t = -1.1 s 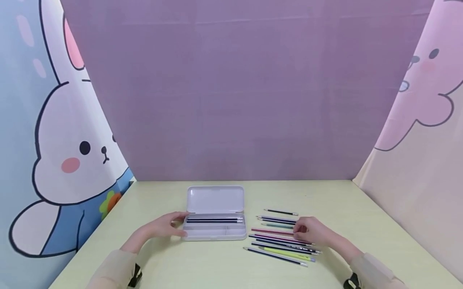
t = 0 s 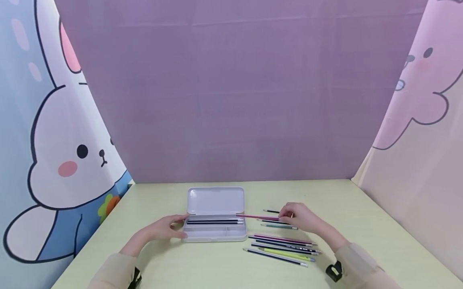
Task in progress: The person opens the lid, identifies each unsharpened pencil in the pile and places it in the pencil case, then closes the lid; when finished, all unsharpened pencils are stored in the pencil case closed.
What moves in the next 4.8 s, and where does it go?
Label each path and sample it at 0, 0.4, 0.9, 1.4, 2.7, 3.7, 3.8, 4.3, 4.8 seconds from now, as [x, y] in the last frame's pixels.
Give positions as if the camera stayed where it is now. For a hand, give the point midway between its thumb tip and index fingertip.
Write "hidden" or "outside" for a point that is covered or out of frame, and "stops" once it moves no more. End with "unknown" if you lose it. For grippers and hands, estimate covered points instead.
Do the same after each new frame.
red unsharpened pencil: [263, 218] [251, 214] [235, 213] [223, 215] [216, 224] stops
right hand: [278, 219] [266, 216] [251, 216] [240, 217] [227, 225] [226, 223] [226, 223] [227, 219] [233, 214]

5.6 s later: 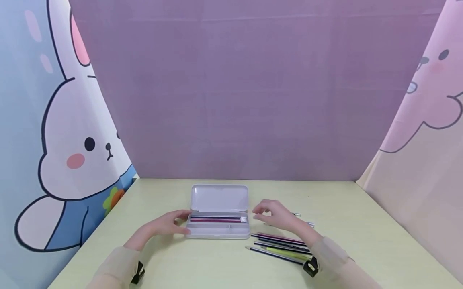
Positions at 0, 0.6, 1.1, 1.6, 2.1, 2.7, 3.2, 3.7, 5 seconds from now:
red striped unsharpened pencil: [288, 238] [288, 238] [288, 238] [288, 238] [288, 238] [287, 239] [287, 236] [286, 233] [262, 213]
right hand: [252, 216] [267, 222] [281, 228] [293, 232] [295, 239] [294, 241] [296, 240] [296, 236] [272, 216]

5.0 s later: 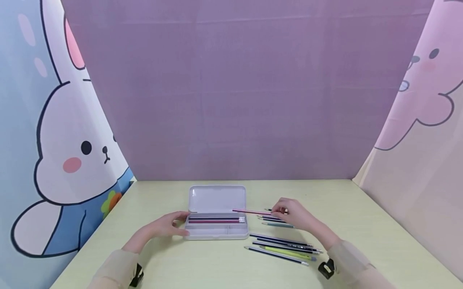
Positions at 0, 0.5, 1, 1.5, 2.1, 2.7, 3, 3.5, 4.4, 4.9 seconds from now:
red striped unsharpened pencil: [260, 213] [245, 211] [231, 212] [219, 216] [217, 220] stops
right hand: [270, 216] [256, 213] [243, 214] [231, 217] [225, 219] [225, 224] [225, 224] [223, 223] [229, 214] [238, 217]

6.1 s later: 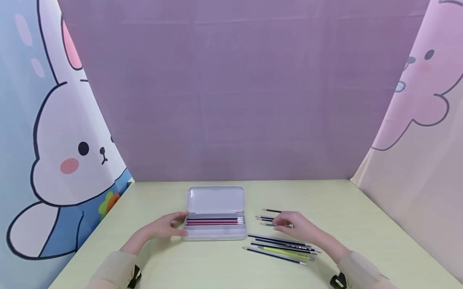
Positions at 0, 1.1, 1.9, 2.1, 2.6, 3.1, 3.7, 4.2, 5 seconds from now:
navy striped unsharpened pencil: [279, 241] [279, 241] [279, 239] [279, 237] [279, 235] [271, 225] [251, 218] [239, 214] [220, 216]
right hand: [273, 228] [288, 240] [291, 242] [292, 241] [290, 238] [283, 228] [265, 221] [254, 217] [236, 219]

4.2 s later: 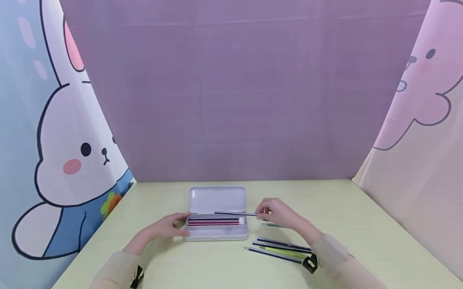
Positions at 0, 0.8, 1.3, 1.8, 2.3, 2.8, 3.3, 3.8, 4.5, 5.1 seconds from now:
navy striped unsharpened pencil: [241, 214] [222, 216] [218, 219] [217, 222] stops
right hand: [255, 217] [237, 219] [232, 221] [228, 222] [226, 223] [228, 221] [233, 219] [246, 219] [271, 228] [287, 237]

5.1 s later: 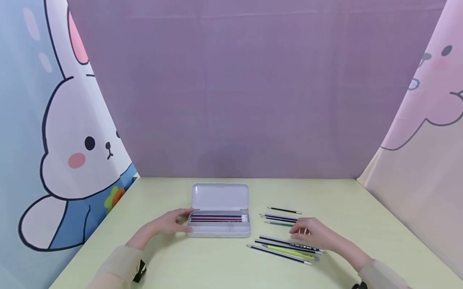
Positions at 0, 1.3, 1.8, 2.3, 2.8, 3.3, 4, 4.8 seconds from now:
navy unsharpened pencil with white lettering: [292, 244] [292, 242] [292, 242] [291, 239] [288, 229] [275, 219] [258, 213] [236, 211]
right hand: [290, 236] [299, 242] [300, 243] [301, 242] [300, 231] [287, 222] [270, 214] [249, 212]

